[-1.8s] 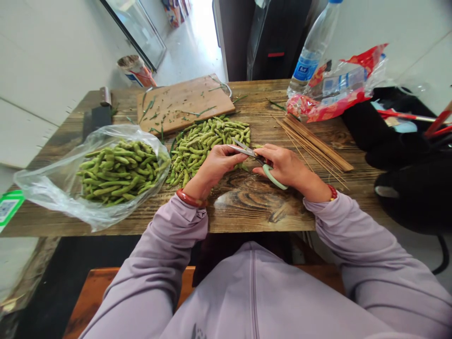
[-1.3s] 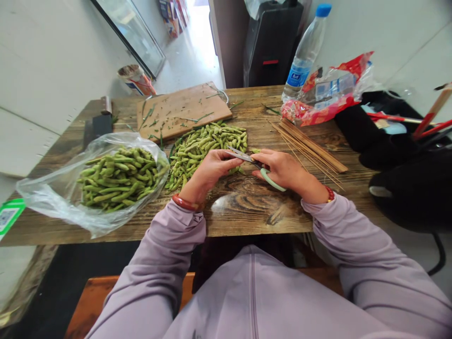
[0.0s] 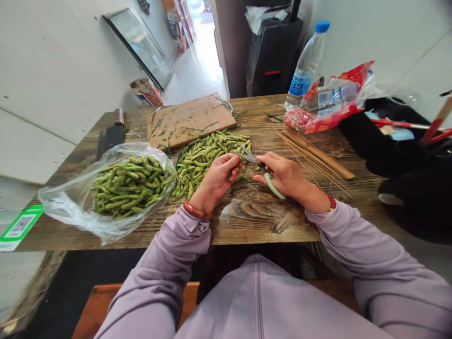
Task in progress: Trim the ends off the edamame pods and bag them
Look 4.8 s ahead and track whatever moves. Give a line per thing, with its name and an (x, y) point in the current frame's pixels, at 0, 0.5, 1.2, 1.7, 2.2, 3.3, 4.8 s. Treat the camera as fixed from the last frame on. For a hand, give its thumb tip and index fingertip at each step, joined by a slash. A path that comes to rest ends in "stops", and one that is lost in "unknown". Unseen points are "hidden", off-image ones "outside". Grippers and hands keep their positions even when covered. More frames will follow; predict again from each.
scissors with mint green handles: (261, 165) (263, 161) (274, 148) (269, 152) (260, 163) (260, 169) (264, 166)
green edamame pod: hidden hidden hidden (248, 165) (240, 164) (237, 165) (245, 159)
left hand: (244, 157)/(239, 162) (238, 153)/(235, 159) (264, 168)/(267, 169) (255, 162)/(248, 159) (256, 164)/(252, 162) (256, 168)/(254, 165) (250, 160)/(243, 164)
right hand: (253, 178)/(254, 163) (258, 170)/(258, 159) (265, 155)/(266, 142) (261, 163)/(262, 149) (256, 179)/(254, 160) (255, 181)/(254, 166) (250, 181)/(254, 162)

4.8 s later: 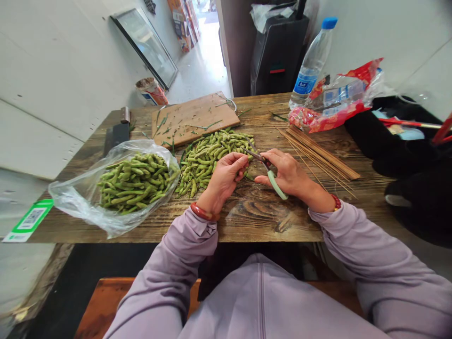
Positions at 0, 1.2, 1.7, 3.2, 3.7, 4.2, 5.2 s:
scissors with mint green handles: (267, 165) (263, 165) (264, 165) (279, 147) (276, 150) (271, 159) (264, 164)
green edamame pod: (248, 157) (237, 152) (240, 155) hidden hidden hidden hidden
green edamame pod: hidden hidden hidden hidden (255, 161) (249, 155) (244, 158)
left hand: (253, 158)/(246, 162) (244, 151)/(238, 156) (251, 156)/(245, 160) (266, 168)/(264, 169) (259, 157)/(257, 162) (250, 154)/(248, 155) (256, 159)/(255, 163)
right hand: (253, 180)/(257, 160) (256, 178)/(258, 165) (255, 178)/(259, 162) (268, 153)/(271, 141) (265, 158)/(269, 145) (259, 169)/(261, 153) (255, 177)/(257, 163)

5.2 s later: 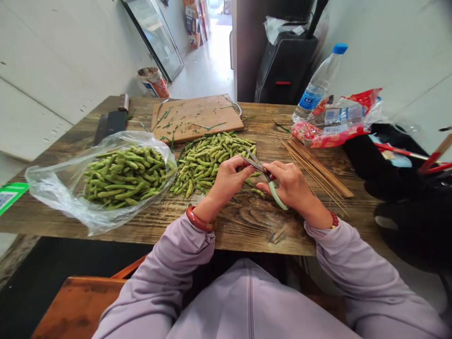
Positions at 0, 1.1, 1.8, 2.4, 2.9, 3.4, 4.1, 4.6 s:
scissors with mint green handles: (265, 172) (271, 169) (266, 169) (266, 172) (275, 165) (273, 165) (273, 166) (267, 171)
green edamame pod: (246, 165) (252, 164) (248, 164) (246, 159) (258, 175) hidden hidden hidden
green edamame pod: (258, 192) (258, 192) (258, 192) (258, 192) (258, 192) (257, 182) (255, 167) (249, 163)
left hand: (259, 167)/(257, 171) (257, 164)/(250, 167) (256, 165)/(250, 166) (255, 162)/(247, 165) (259, 167)/(252, 173) (259, 193)/(262, 195) (261, 171)/(257, 168) (261, 169)/(257, 168)
right hand: (256, 185)/(258, 170) (258, 179)/(262, 164) (255, 187)/(262, 164) (256, 183)/(261, 171) (263, 173)/(268, 160) (263, 173)/(267, 161) (262, 174)/(266, 161) (258, 182)/(261, 167)

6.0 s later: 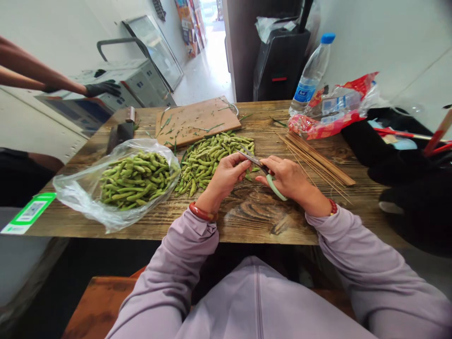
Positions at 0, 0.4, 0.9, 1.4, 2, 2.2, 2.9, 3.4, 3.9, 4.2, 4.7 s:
handful of green edamame pods: hidden hidden hidden hidden (136, 159) (178, 161) (243, 159) hidden hidden hidden hidden
left hand: (256, 162)/(253, 165) (255, 164)/(253, 166) (250, 162)/(247, 161) (247, 155)/(241, 167) (150, 157)/(148, 156) (184, 159)/(186, 160) (244, 169)/(245, 163) (240, 168)/(243, 168) (243, 171)/(243, 168) (245, 167)/(236, 168) (240, 160)/(243, 159)

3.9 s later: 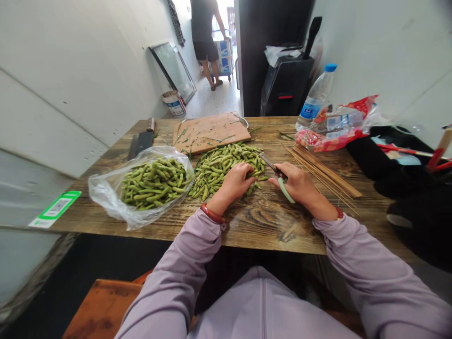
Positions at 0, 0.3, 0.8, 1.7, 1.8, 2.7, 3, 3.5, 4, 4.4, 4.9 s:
scissors with mint green handles: (277, 172) (276, 173) (276, 173) (271, 176) (270, 175) (270, 178) (270, 178) (274, 173) (275, 174) (275, 175) (278, 172)
green edamame pod: hidden hidden (249, 167) (253, 170) (252, 168) (254, 170) (253, 170) (249, 163) (258, 169) (253, 167) (241, 160)
left hand: (254, 178)/(253, 176) (256, 174)/(247, 175) (252, 167)/(254, 167) (266, 173)/(264, 173) (266, 172)/(264, 173) (265, 174)/(264, 176) (264, 175)/(263, 177) (252, 164)/(250, 162) (258, 169)/(257, 168) (257, 165)/(253, 167) (241, 154)/(238, 159)
right hand: (270, 179)/(271, 169) (270, 180)/(270, 169) (269, 181)/(269, 171) (263, 188)/(264, 172) (263, 189)/(264, 173) (264, 188)/(265, 178) (264, 188)/(266, 178) (265, 184)/(268, 170) (264, 185)/(267, 171) (265, 184)/(268, 174) (268, 180)/(270, 171)

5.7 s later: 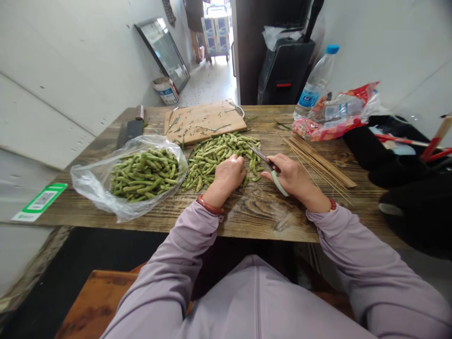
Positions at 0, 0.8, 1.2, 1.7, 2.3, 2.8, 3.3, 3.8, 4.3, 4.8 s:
left hand: (245, 169)/(242, 166) (238, 168)/(237, 170) (240, 171)/(236, 169) (246, 161)/(246, 162) (257, 162)/(257, 164) (261, 166)/(262, 166) (257, 166)/(257, 166) (246, 152)/(240, 152) (253, 158)/(246, 155) (250, 155)/(246, 155)
right hand: (262, 172)/(264, 163) (263, 173)/(264, 162) (264, 172)/(265, 162) (267, 168)/(268, 156) (258, 179)/(258, 161) (257, 182)/(257, 166) (258, 180)/(258, 167) stops

